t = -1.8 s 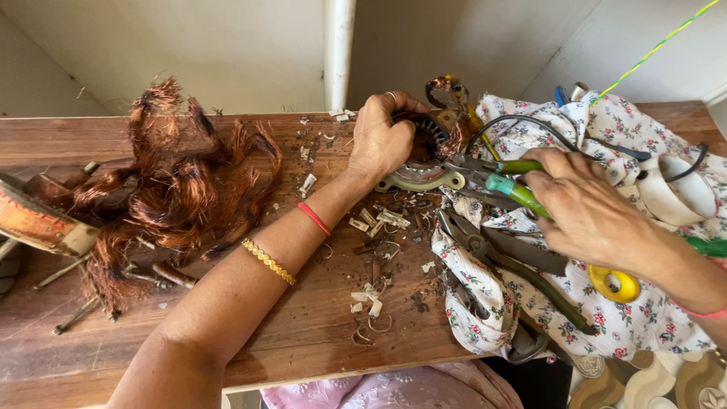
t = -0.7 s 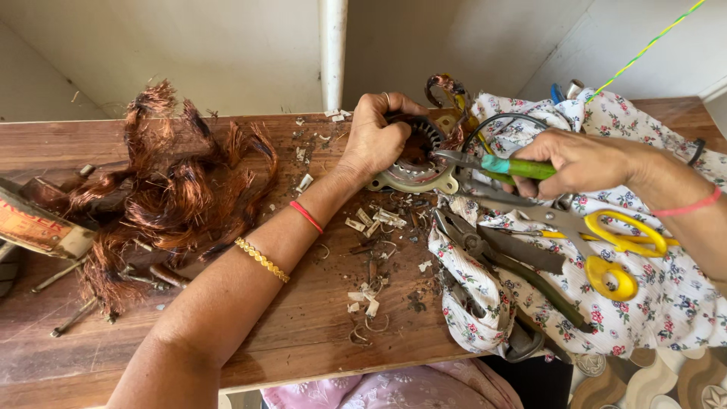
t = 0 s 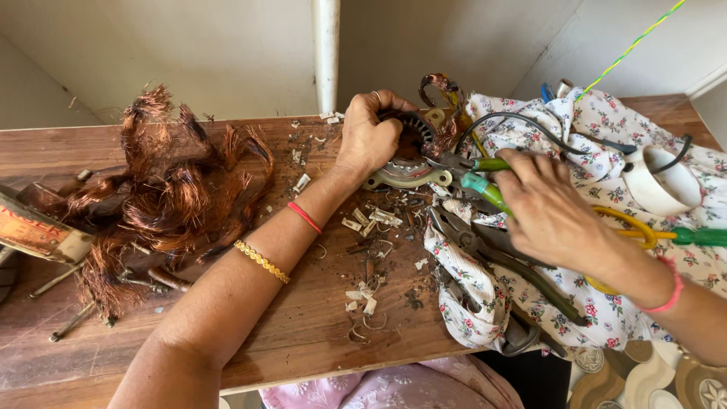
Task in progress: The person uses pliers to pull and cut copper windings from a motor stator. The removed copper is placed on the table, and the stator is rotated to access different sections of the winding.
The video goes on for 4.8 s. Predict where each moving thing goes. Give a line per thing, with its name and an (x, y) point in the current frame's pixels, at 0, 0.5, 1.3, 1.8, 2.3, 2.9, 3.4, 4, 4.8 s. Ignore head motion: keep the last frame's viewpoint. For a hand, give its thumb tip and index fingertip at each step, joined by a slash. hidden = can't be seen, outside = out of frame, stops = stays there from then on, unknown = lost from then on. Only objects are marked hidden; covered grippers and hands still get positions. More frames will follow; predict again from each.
green-handled pliers: (483, 178) (483, 176) (494, 173) (480, 183) (520, 158) (500, 118) (431, 163) (335, 165) (452, 158)
round metal motor stator: (409, 150) (409, 149) (411, 153) (410, 152) (413, 154) (421, 156) (418, 148) (421, 174) (422, 166)
small bundle of copper windings: (451, 111) (452, 110) (453, 109) (446, 113) (442, 110) (425, 61) (311, 104) (300, 161) (300, 161)
left hand: (392, 126)/(411, 114) (392, 126)/(409, 114) (395, 130)/(414, 119) (393, 130)/(412, 118) (396, 134)/(413, 123) (402, 134)/(418, 123) (413, 132)/(407, 125) (414, 147)/(425, 143) (418, 132)/(420, 119)
right hand: (515, 212)/(499, 171) (528, 199)/(516, 187) (535, 206)/(519, 181) (516, 213)/(507, 187) (553, 200)/(547, 198) (524, 170)/(521, 165) (466, 231)/(455, 223) (387, 194)/(356, 204) (531, 208)/(489, 197)

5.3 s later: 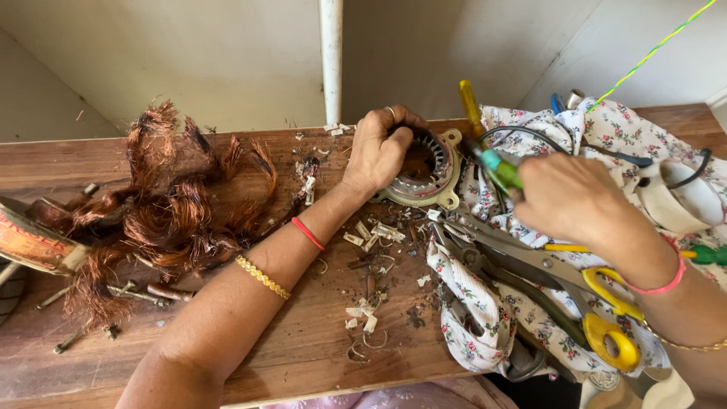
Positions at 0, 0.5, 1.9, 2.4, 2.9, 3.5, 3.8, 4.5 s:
green-handled pliers: (498, 168) (473, 194) stops
round metal motor stator: (423, 165) (402, 169) (399, 162) (402, 163) (402, 165) (412, 159) (411, 161) (407, 175)
left hand: (402, 133)/(420, 126) (365, 100)/(377, 103) (385, 168)/(373, 82) (385, 174)/(384, 89) (386, 173)/(382, 81) (381, 191)/(396, 126) (387, 189)/(396, 145) (380, 189)/(378, 157)
right hand: (526, 196)/(547, 195) (456, 166)/(454, 133) (440, 175)/(448, 173) (453, 172)/(461, 171) (439, 163)/(436, 148) (446, 163)/(456, 135) (434, 178)/(444, 145) (419, 211)/(442, 186)

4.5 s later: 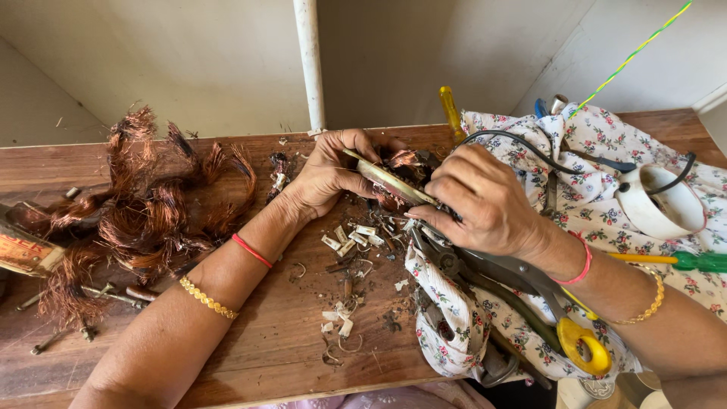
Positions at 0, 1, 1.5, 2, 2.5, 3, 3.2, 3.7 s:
green-handled pliers: (460, 199) (460, 199) (460, 199) (460, 199) (457, 183) (466, 180) (470, 174) (462, 174)
round metal motor stator: (400, 180) (400, 173) (399, 173) (410, 152) (389, 140) (383, 134) stops
left hand: (374, 194)/(372, 162) (385, 199)/(388, 134) (390, 191)/(392, 148) (394, 175)/(376, 146) (384, 156)/(372, 141) (381, 162)/(358, 104) (382, 156)/(357, 92) (399, 136)/(373, 85)
right hand: (412, 215)/(434, 191) (428, 221)/(424, 206) (429, 197)/(432, 182) (437, 164)/(458, 132) (467, 227)/(477, 186) (500, 194)/(485, 176) (511, 191)/(490, 166) (509, 187)/(479, 166)

